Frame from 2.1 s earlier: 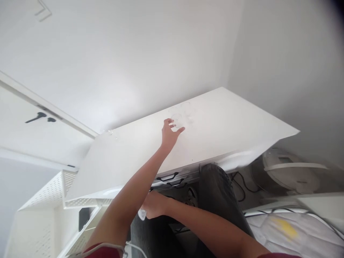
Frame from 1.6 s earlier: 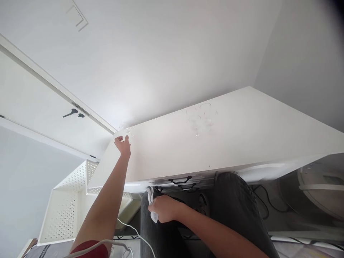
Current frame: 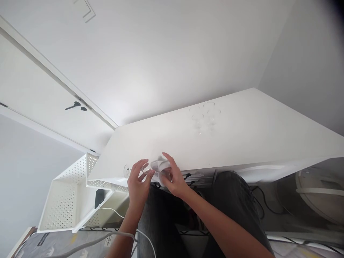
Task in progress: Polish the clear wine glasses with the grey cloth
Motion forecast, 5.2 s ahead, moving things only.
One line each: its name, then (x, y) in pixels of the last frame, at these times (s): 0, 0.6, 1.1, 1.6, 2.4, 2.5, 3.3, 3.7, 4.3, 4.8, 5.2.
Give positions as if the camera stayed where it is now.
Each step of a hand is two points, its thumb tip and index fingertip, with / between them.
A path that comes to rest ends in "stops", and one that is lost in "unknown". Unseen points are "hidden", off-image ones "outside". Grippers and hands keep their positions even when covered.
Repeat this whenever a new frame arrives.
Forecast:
grey cloth: (161, 166) (169, 179) (165, 164) (161, 173) (162, 167) (164, 168) (171, 162) (173, 153) (175, 158) (165, 166) (162, 171)
clear wine glass: (146, 168) (158, 163) (162, 160) (163, 169) (164, 165) (166, 168) (171, 165) (166, 156) (176, 160) stops
left hand: (152, 169)/(148, 161) (161, 173)/(164, 163) (156, 169)/(154, 157) (140, 159)/(141, 159) (140, 163)/(141, 167) (143, 165)/(144, 167) (155, 175)/(153, 185) (152, 174)/(154, 181) (164, 177)/(161, 186) (172, 174)/(170, 184) (168, 173)/(166, 174)
right hand: (163, 175)/(163, 153) (167, 178)/(167, 150) (167, 163)/(168, 147) (165, 174)/(158, 154) (162, 175)/(157, 163) (164, 169)/(160, 159) (168, 165)/(167, 157) (183, 150)/(181, 157) (167, 166)/(171, 152) (165, 170)/(166, 171) (164, 170)/(160, 163)

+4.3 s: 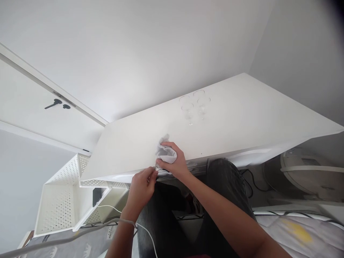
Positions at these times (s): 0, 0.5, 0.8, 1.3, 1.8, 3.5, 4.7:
grey cloth: (166, 152) (156, 161) (153, 166) (155, 193) (164, 196) (158, 165) (163, 209)
clear wine glass: (163, 156) (165, 158) (162, 157) (146, 167) (137, 174) (143, 178) (146, 177)
left hand: (157, 172)/(154, 181) (164, 168)/(163, 178) (160, 168)/(159, 168) (145, 169)/(151, 158) (148, 174)/(146, 167) (154, 181)/(149, 168) (154, 184)/(153, 170)
right hand: (159, 161)/(162, 146) (156, 165)/(159, 166) (155, 166)/(152, 158) (150, 182)/(147, 177) (149, 191)/(150, 190) (149, 171)/(149, 172) (156, 199)/(148, 197)

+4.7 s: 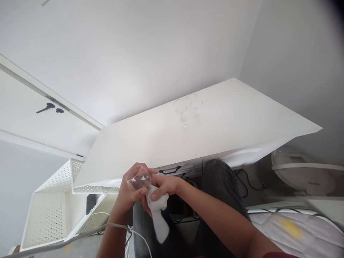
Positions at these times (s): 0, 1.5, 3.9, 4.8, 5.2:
grey cloth: (158, 211) (159, 162) (175, 208) (174, 206) (174, 205)
clear wine glass: (140, 180) (141, 183) (175, 119) stops
left hand: (149, 187)/(148, 173) (154, 181)/(142, 170) (152, 152)/(150, 163) (150, 139)/(151, 145) (177, 104)/(180, 99)
right hand: (150, 202)/(143, 200) (148, 168)/(155, 165) (173, 214)/(171, 211) unknown

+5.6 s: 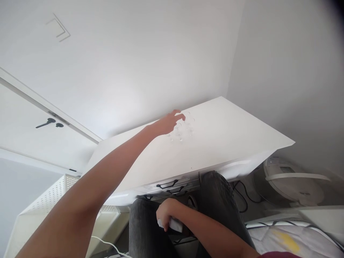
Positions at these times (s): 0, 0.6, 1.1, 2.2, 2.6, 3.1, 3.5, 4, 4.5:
grey cloth: (173, 224) (173, 225) (173, 225) (175, 225) (175, 225) (165, 223) (148, 221) (151, 200) (151, 192)
clear wine glass: (173, 133) (173, 133) (165, 141) (117, 170) (113, 172) stops
clear wine glass: (180, 130) (180, 130) (172, 140) (125, 168) (106, 172) stops
bunch of clear wine glasses: (187, 122) (185, 123) (176, 129) (124, 157) (118, 158) stops
left hand: (174, 125)/(184, 122) (175, 129)/(186, 128) (165, 136)/(175, 136) (117, 164)/(122, 163) (115, 164)/(120, 161) (94, 189)/(93, 187) (123, 187)/(123, 184) (117, 179)/(119, 175) (115, 181)/(119, 176)
right hand: (169, 231)/(167, 225) (170, 231)/(166, 227) (170, 233)/(166, 228) (169, 233)/(166, 228) (169, 234)/(166, 227) (157, 233)/(156, 225) (150, 215)/(150, 211) (163, 179)/(155, 195) (156, 192)/(147, 179)

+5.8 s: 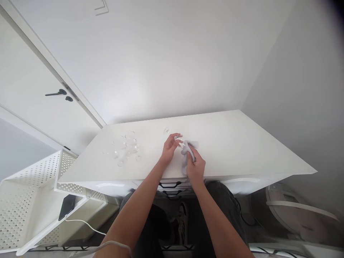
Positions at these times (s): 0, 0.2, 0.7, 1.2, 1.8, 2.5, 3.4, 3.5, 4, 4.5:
grey cloth: (188, 153) (182, 152) (179, 150) (181, 148) (181, 155) (191, 161) (209, 143) (206, 146) (199, 144) (202, 151)
clear wine glass: (178, 140) (178, 141) (177, 143) (182, 140) (181, 140) (182, 142) (198, 139) (196, 144) (191, 139) (190, 141)
left hand: (178, 140)/(181, 135) (178, 141)/(182, 135) (179, 143)/(182, 140) (176, 141)/(182, 139) (178, 143)/(177, 140) (179, 144)/(180, 140) (178, 141)/(180, 145) (179, 141)/(186, 146) (183, 144)/(182, 153) (182, 145)/(184, 152)
right hand: (189, 151)/(187, 145) (179, 156)/(185, 145) (173, 161)/(174, 145) (177, 158)/(178, 141) (178, 156)/(178, 144) (188, 153)/(187, 148) (207, 138)/(207, 140) (199, 139)/(201, 142) (200, 142)/(198, 136) (200, 147)/(194, 135)

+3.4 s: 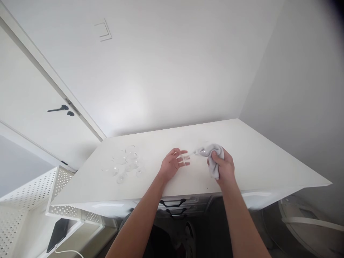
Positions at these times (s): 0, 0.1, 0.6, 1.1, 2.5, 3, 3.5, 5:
grey cloth: (213, 157) (210, 159) (203, 158) (206, 165) (193, 164) (195, 156) (188, 160) (183, 174)
clear wine glass: (201, 152) (200, 157) (193, 152) (193, 155) (194, 161) (193, 158) (192, 156) (179, 159)
left hand: (180, 155)/(182, 158) (181, 155)/(189, 160) (185, 158)/(185, 168) (185, 159)/(187, 166) (185, 169)/(181, 174) (190, 165)/(187, 175) (188, 165)/(187, 166) (171, 155)/(183, 150)
right hand: (210, 151)/(210, 153) (202, 152)/(204, 155) (203, 155)/(201, 148) (203, 160)/(196, 148) (195, 169)/(189, 152) (194, 151)/(196, 149) (184, 161)/(187, 151) (179, 166)/(175, 170)

